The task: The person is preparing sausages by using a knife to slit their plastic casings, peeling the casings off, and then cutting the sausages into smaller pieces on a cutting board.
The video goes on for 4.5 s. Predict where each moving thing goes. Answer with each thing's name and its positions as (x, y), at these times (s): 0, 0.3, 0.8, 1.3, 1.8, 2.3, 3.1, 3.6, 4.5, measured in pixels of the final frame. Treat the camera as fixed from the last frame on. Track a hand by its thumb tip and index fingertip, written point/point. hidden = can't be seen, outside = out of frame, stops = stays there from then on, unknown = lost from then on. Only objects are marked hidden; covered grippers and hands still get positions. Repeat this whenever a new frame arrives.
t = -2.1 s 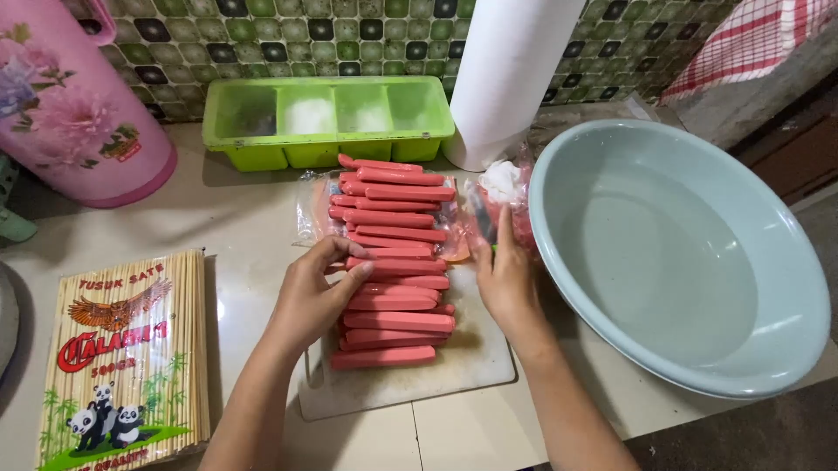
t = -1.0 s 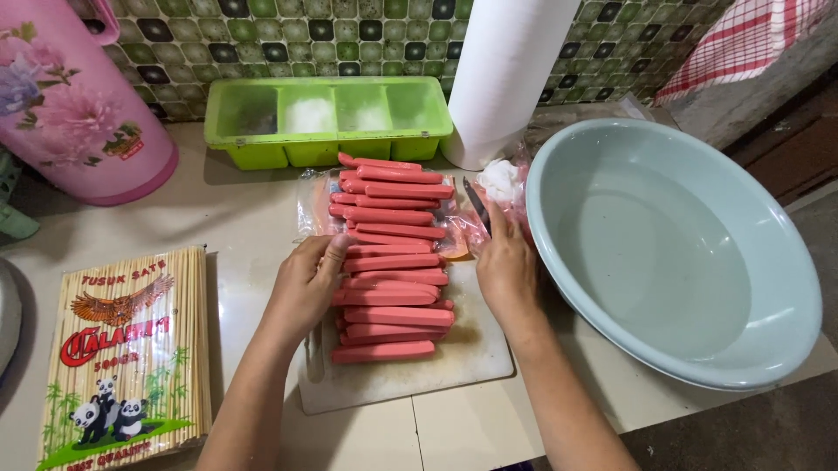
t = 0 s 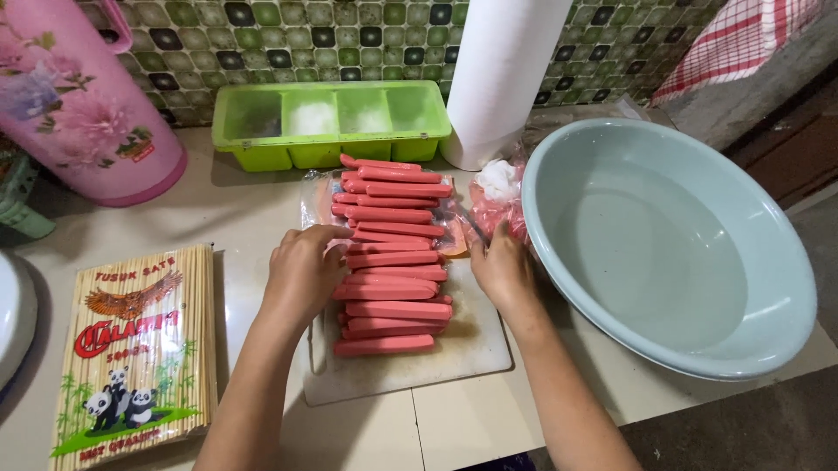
small knife with green handle: (478, 235) (477, 233) (475, 244) (499, 249) (498, 263) (452, 219) (437, 253) (443, 245) (446, 266)
pink sausage: (390, 246) (390, 246) (391, 248) (386, 248) (370, 238) (353, 226) (388, 249) (393, 248) (397, 265)
pink sausage: (392, 259) (392, 259) (392, 259) (392, 259) (392, 259) (392, 259) (392, 259) (392, 259) (398, 289)
left hand: (342, 252)/(351, 239) (337, 252)/(349, 241) (343, 258)/(351, 247) (345, 256)/(347, 244) (352, 236)/(355, 217) (316, 191)/(316, 175) (358, 248)/(366, 239) (359, 257)/(360, 244) (368, 306)/(370, 286)
right hand: (474, 244)/(497, 231) (471, 261)/(486, 232) (484, 265)/(484, 249) (512, 277)/(517, 256) (502, 293)/(518, 235) (449, 242)/(448, 215) (427, 276)/(429, 258) (433, 260)/(427, 250) (435, 298)/(428, 279)

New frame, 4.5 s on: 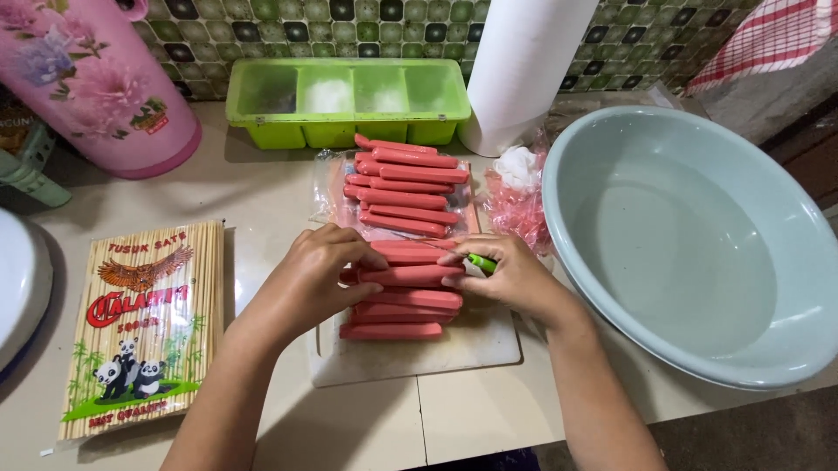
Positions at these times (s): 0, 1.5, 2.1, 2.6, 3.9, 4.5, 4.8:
small knife with green handle: (461, 254) (484, 301) (460, 207) (470, 196) (479, 230) (480, 246) (451, 242)
pink sausage: (410, 275) (470, 283) (470, 299) stops
pink sausage: hidden (404, 200) (406, 200) (407, 193) (382, 208) (427, 245) (388, 216)
left hand: (379, 291)/(381, 270) (392, 207)/(393, 242) (377, 212)/(363, 193) (373, 203)/(376, 187) (350, 197)/(348, 194) (417, 251)/(439, 226) (382, 229)/(411, 198)
right hand: (447, 287)/(442, 267) (477, 321)/(486, 322) (461, 223)/(460, 210) (443, 215)/(444, 202) (462, 255)/(473, 225) (447, 264)/(450, 244) (460, 267)/(465, 224)

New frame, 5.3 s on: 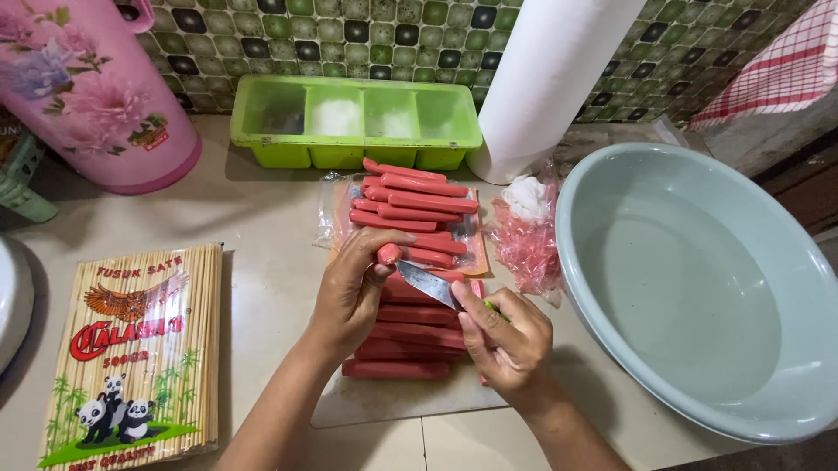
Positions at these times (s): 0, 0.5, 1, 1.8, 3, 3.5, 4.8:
small knife with green handle: (452, 294) (452, 293) (459, 279) (457, 318) (496, 269) (529, 257) (523, 243)
pink sausage: (390, 256) (393, 259) (420, 283) (429, 281) (407, 248) (356, 222) (344, 217)
left hand: (387, 257)/(410, 242) (388, 262)/(411, 250) (405, 268)/(423, 260) (427, 292)/(446, 273) (391, 260)/(387, 241) (322, 224)/(308, 202) (304, 217)/(293, 200)
right hand: (467, 315)/(458, 286) (463, 317)/(460, 287) (469, 317)/(471, 281) (462, 335)/(457, 290) (504, 279)/(494, 292) (541, 265)/(535, 235) (519, 285)/(524, 251)

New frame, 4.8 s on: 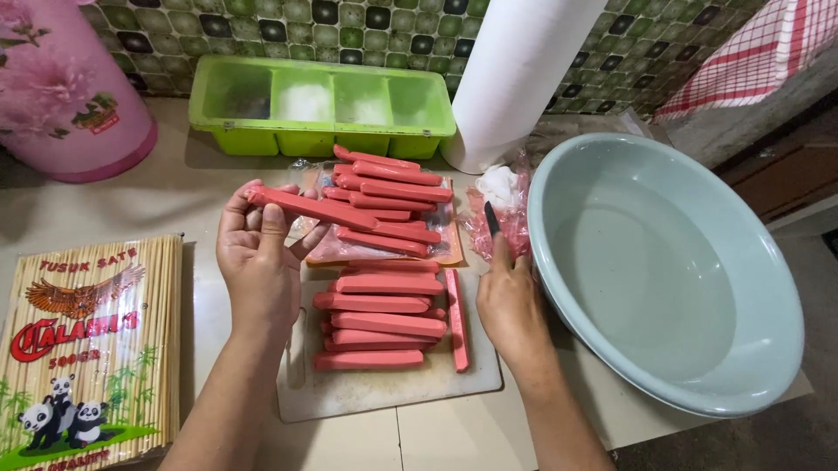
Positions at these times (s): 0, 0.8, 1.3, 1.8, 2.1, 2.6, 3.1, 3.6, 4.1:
small knife with green handle: (496, 233) (460, 260) (455, 270) (421, 273) (424, 269) (449, 263) (418, 273) (435, 262) (448, 282)
pink sausage: (312, 207) (364, 246) (368, 236) (366, 241) (370, 249) (369, 263) (366, 251) (346, 245) (395, 259)
left hand: (269, 206)/(257, 188) (384, 260)/(367, 235) (361, 248)/(363, 204) (374, 250)/(366, 231) (382, 252)/(376, 235) (395, 265)/(380, 245) (368, 244)/(365, 237) (394, 290)/(402, 275) (400, 269)/(401, 253)
right hand: (492, 275)/(497, 241) (470, 275)/(473, 227) (462, 291)/(464, 251) (445, 296)/(433, 266) (446, 296)/(435, 265) (460, 291)/(456, 256) (441, 297)/(430, 266) (441, 300)/(443, 263) (460, 296)/(443, 264)

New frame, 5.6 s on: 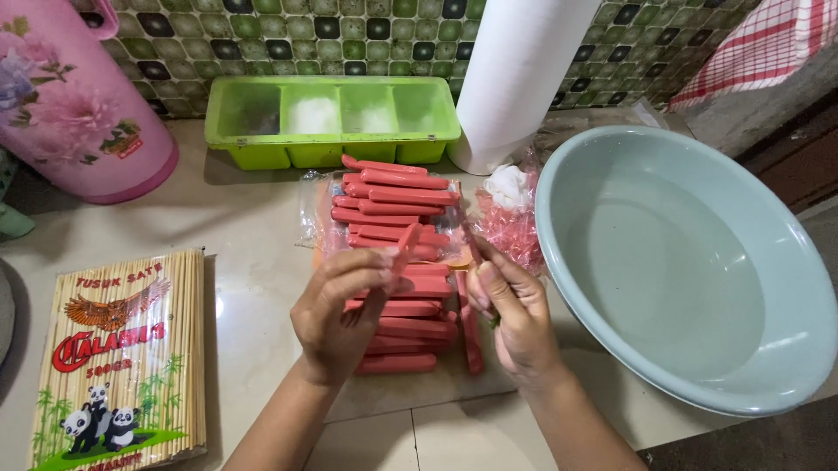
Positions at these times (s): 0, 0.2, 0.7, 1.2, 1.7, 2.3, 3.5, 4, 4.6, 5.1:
small knife with green handle: (477, 259) (496, 248) (517, 229) (498, 251) (502, 258) (466, 241) (430, 307) (439, 285) (457, 261) (494, 247)
pink sausage: (403, 251) (364, 238) (335, 219) (338, 221) (338, 221) (361, 234) (409, 267) (410, 259) (430, 276) (376, 236)
clear plastic sausage casing: hidden hidden hidden hidden hidden hidden hidden (428, 271) (447, 269) (458, 232)
left hand: (396, 269)/(392, 272) (363, 242)/(331, 239) (329, 225)/(288, 219) (334, 224)/(288, 216) (328, 224)/(288, 218) (352, 237)/(326, 216) (406, 286)/(416, 275) (411, 287)/(417, 289) (418, 286)/(423, 274) (345, 244)/(318, 213)
right hand: (487, 268)/(474, 234) (506, 259)/(499, 220) (521, 251)/(529, 211) (505, 288)/(521, 251) (508, 287)/(524, 259) (477, 267)/(469, 227) (437, 318)/(431, 277) (456, 298)/(436, 271) (471, 279)/(459, 251) (503, 255)/(499, 231)

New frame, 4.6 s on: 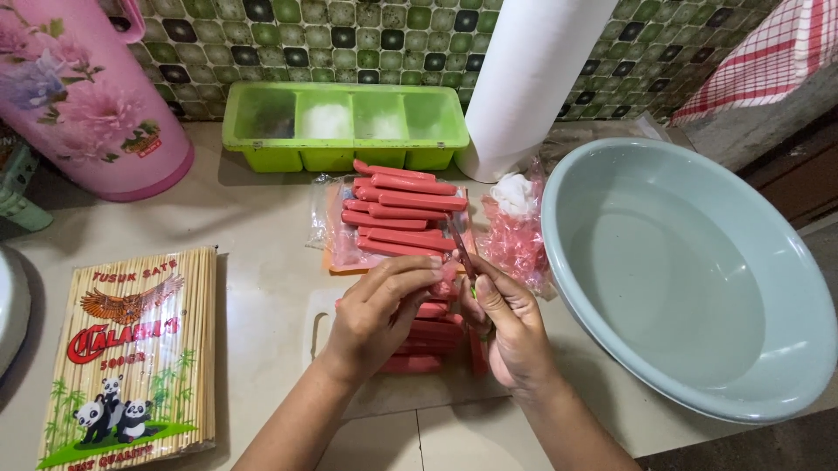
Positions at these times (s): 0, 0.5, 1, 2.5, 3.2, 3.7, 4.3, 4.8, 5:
small knife with green handle: (466, 264) (501, 252) (527, 246) (515, 257) (492, 269) (487, 259) (481, 249) (477, 239) (477, 238)
pink sausage: (443, 276) (390, 237) (358, 226) (372, 236) (433, 288) (503, 308) (495, 336) stops
clear plastic sausage casing: (457, 271) (467, 236) (470, 229) (509, 244) hidden hidden hidden hidden hidden
left hand: (430, 286)/(435, 275) (359, 244)/(334, 214) (326, 220)/(307, 216) (338, 219)/(322, 222) (429, 288)/(418, 259) (359, 234)/(355, 221) (367, 240)/(360, 230) (353, 234)/(353, 221) (382, 250)/(368, 223)
right hand: (480, 282)/(468, 255) (510, 259)/(507, 236) (534, 255)/(533, 227) (492, 279)/(538, 240) (484, 287)/(480, 249) (504, 321)/(509, 289) (471, 261)/(459, 240) (446, 256)/(446, 241) (447, 248)/(448, 234)

